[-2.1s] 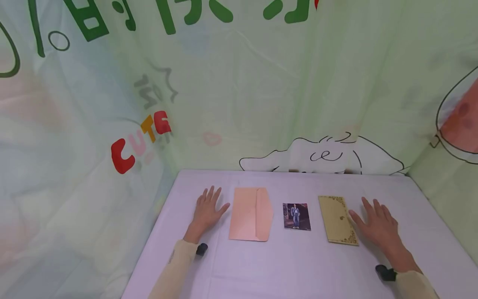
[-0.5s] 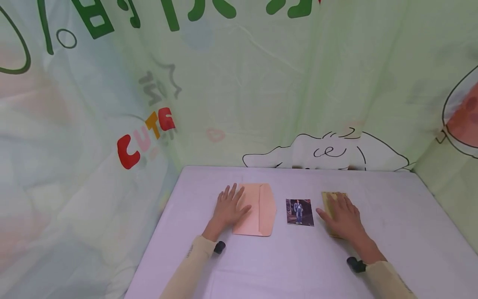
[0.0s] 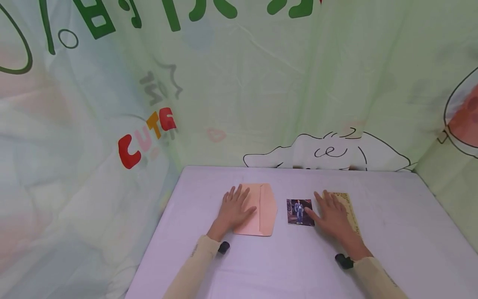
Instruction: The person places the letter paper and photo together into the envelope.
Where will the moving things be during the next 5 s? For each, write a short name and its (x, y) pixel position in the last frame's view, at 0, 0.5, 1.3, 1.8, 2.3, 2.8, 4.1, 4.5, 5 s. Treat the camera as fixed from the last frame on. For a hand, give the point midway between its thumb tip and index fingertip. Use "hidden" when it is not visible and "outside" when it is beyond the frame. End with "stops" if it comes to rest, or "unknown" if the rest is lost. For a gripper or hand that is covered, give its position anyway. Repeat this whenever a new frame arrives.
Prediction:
left hand: (262, 198) (266, 198) (273, 202) (274, 205) (272, 205) (273, 207) (268, 209) stops
right hand: (322, 200) (310, 201) (290, 203) (279, 210) (281, 212) (281, 212) (280, 211) (281, 210) (287, 209)

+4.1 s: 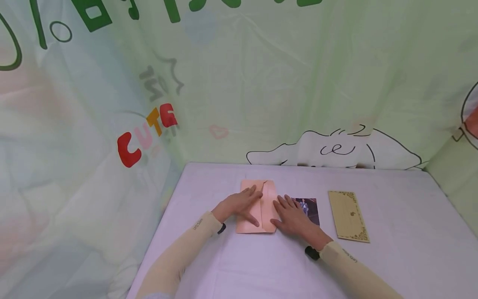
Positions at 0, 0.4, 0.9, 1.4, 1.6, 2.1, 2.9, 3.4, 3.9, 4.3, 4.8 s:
small portrait photo: (308, 208) (308, 208) (308, 208) (308, 208) (308, 208) (308, 208) (304, 211) (303, 209) (300, 207) (295, 207) (288, 207)
right hand: (284, 210) (286, 209) (292, 208) (302, 206) (309, 204) (324, 201) (323, 200) (324, 197) (319, 196) (314, 196) (308, 195)

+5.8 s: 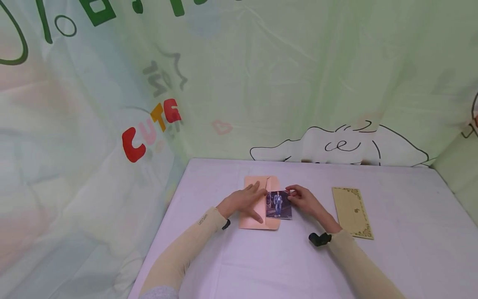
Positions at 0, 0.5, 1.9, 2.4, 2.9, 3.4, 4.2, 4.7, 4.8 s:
small portrait photo: (279, 204) (273, 204) (265, 207) hidden hidden hidden hidden hidden hidden
right hand: (298, 193) (291, 192) (275, 195) (275, 195) (278, 194) (291, 196) (319, 199) (335, 199) (338, 199)

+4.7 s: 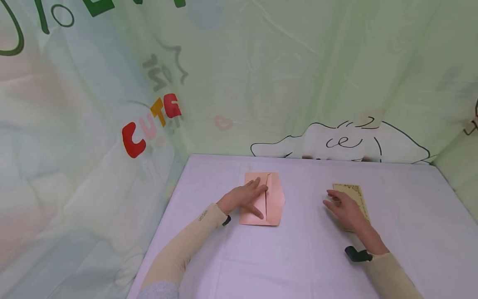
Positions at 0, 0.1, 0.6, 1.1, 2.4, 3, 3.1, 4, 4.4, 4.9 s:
tan decorated letter paper: (355, 201) (355, 201) (355, 201) (350, 207) (345, 206) (331, 203) (328, 203) (310, 200) (305, 199) (298, 196)
right hand: (336, 196) (340, 196) (356, 199) (360, 201) (363, 193) (348, 190) (346, 191) (328, 189) (324, 187) (317, 185)

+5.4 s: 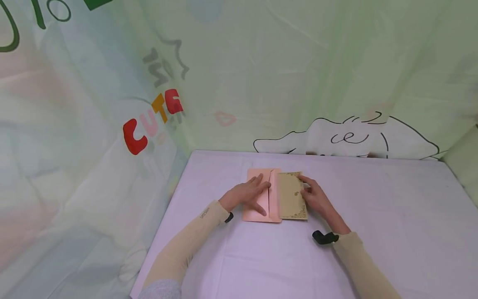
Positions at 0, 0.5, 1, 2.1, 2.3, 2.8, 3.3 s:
tan decorated letter paper: (292, 196) (285, 195) (280, 195) (273, 198) (271, 198) hidden hidden
right hand: (312, 183) (305, 182) (299, 182) (285, 181) stops

